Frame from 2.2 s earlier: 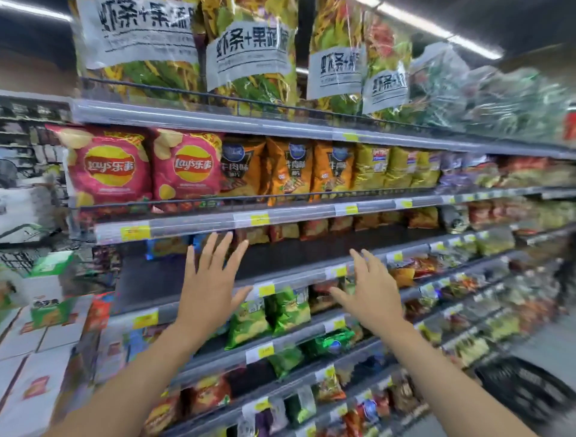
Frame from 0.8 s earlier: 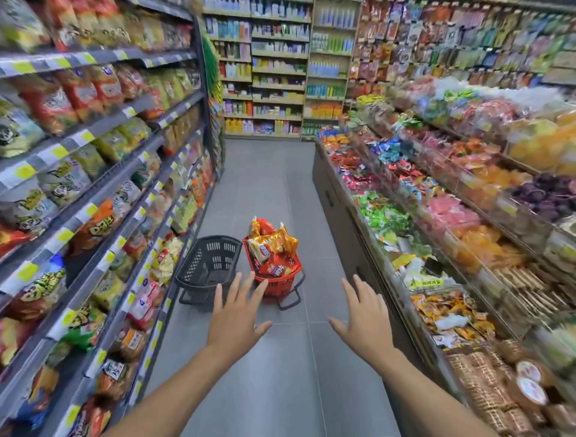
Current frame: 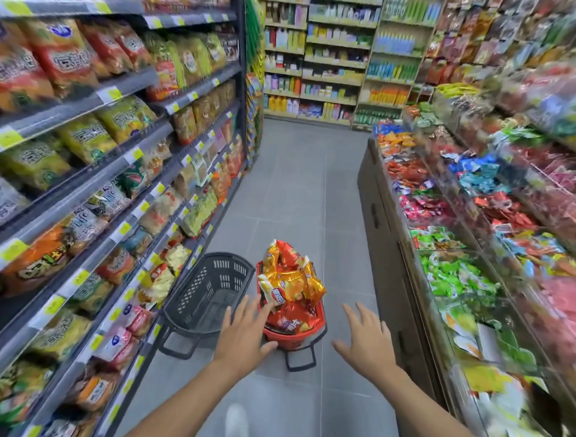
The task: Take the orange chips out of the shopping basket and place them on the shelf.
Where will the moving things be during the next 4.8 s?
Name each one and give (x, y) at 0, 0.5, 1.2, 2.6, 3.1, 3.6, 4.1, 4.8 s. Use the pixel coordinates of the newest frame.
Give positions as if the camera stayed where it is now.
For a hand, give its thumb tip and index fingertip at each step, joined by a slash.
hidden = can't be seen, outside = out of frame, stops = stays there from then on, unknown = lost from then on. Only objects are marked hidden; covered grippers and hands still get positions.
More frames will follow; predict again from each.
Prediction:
orange chip bag: (285, 286) (285, 286) (285, 291) (279, 275) (272, 278) (265, 282) (230, 293) (222, 277)
orange chip bag: hidden hidden (290, 262) (290, 262) (290, 262) (290, 262) (275, 276) (268, 251)
left hand: (278, 337)/(271, 297) (267, 268)/(262, 244) (269, 280)/(261, 264) (277, 248)/(271, 258) (271, 256)/(268, 263) (265, 261)/(259, 268) (236, 270)/(227, 275) (226, 255)/(218, 258)
right hand: (329, 335)/(345, 301) (304, 271)/(314, 253) (294, 275)/(293, 263) (292, 264)/(289, 268) (286, 263)/(283, 268) (280, 269)/(278, 270) (286, 272)/(281, 266) (280, 249)/(279, 249)

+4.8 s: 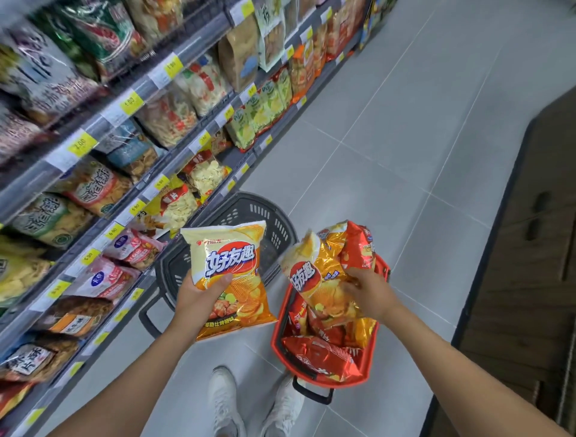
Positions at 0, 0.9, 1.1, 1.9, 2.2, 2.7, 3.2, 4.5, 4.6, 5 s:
orange chip bag: (320, 279) outside outside hidden hidden hidden hidden hidden hidden hidden
left hand: (232, 272)/(219, 266) outside unknown
right hand: (344, 283)/(340, 288) outside outside unknown

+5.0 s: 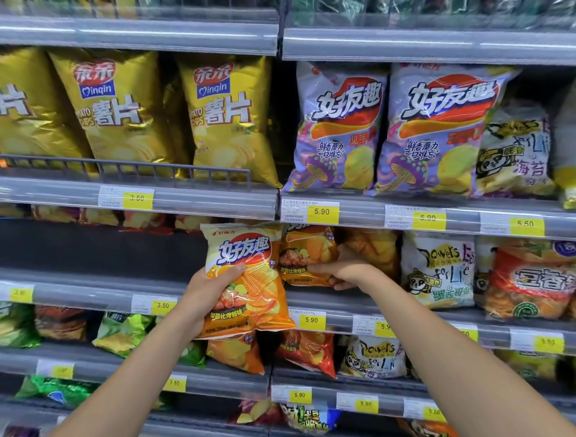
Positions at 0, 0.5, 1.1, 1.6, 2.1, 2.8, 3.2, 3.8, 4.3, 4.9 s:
orange chip bag: (246, 279) (243, 281) (278, 273) (311, 260) (312, 260) (310, 257) (311, 256) (318, 244) (318, 244) hidden
orange chip bag: (309, 255) (313, 250) (325, 242) hidden hidden hidden hidden hidden hidden hidden
left hand: (247, 264)/(240, 266) (248, 265)/(241, 266) (283, 251)/(276, 256) (313, 251)/(297, 242) (294, 277)/(287, 262) (294, 268)/(288, 253) (292, 270)/(288, 255) (340, 361)/(330, 300) outside unknown
right hand: (308, 266)/(330, 256) (312, 258)/(331, 252) (318, 243)/(321, 253) (334, 267)/(347, 256) (318, 276)/(338, 256) (322, 268)/(338, 250) (319, 264)/(341, 249) (401, 381)/(427, 350) unknown

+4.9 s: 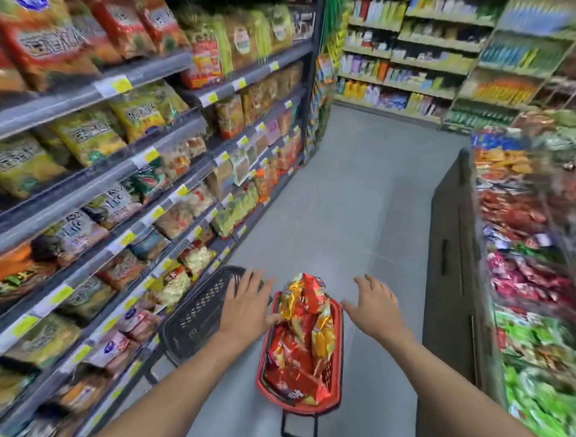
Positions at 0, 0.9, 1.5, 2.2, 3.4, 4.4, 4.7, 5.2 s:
orange chip bag: (323, 334) (325, 333) (335, 347) (314, 347) (260, 332) (227, 325) (226, 302) (211, 253)
orange chip bag: (291, 298) (291, 298) (291, 298) (291, 298) (295, 303) (301, 309) (303, 293) (299, 235)
left hand: (283, 310)/(273, 271) (290, 351)/(285, 325) (300, 330)/(292, 323) (307, 321)/(308, 326) (258, 311)/(257, 316) (227, 302)/(224, 303) (224, 280)/(222, 281) (209, 233)/(201, 230)
right hand: (341, 296)/(356, 276) (311, 342)/(332, 338) (337, 348)/(339, 341) (320, 347)/(322, 336) (290, 318)/(291, 315) (292, 303)/(290, 301) (298, 289)/(295, 287) (301, 244)/(296, 237)

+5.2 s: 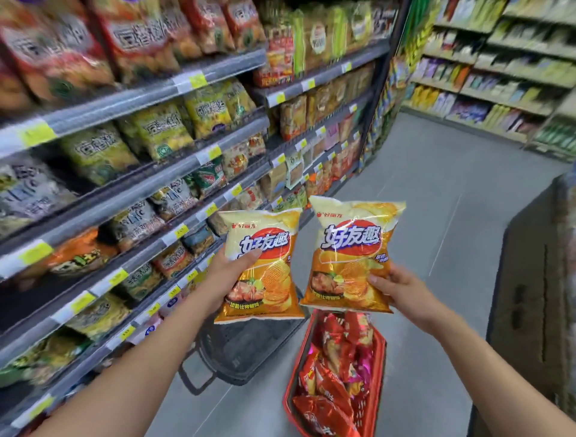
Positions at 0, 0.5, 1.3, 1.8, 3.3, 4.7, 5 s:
orange chip bag: (259, 266) (158, 280) hidden hidden hidden hidden hidden
orange chip bag: (352, 255) (274, 226) outside hidden outside outside hidden
left hand: (263, 249)/(255, 243) (150, 260)/(139, 246) unknown
right hand: (367, 280)/(360, 269) (302, 257)/(289, 241) outside unknown

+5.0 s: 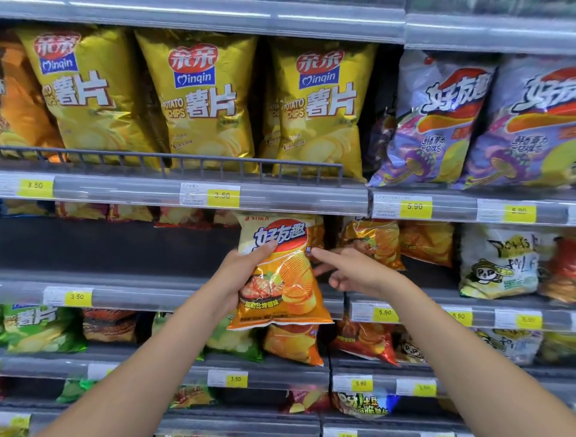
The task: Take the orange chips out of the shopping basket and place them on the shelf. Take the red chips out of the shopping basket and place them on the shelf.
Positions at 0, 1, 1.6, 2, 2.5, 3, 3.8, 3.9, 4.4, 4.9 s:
orange chip bag: (279, 270) (298, 249) (296, 248) (295, 243) (296, 242) (300, 239) (300, 239) hidden hidden hidden
left hand: (278, 245)/(276, 249) (288, 259)/(278, 250) (282, 266)/(268, 246) (281, 258)/(269, 244) (283, 258)/(271, 249) (279, 282)/(264, 249) outside outside unknown
right hand: (311, 248)/(309, 257) (312, 248)/(319, 242) (307, 264)/(328, 248) (307, 260)/(317, 262) (307, 255)/(318, 250) (320, 286)/(342, 257) outside outside unknown

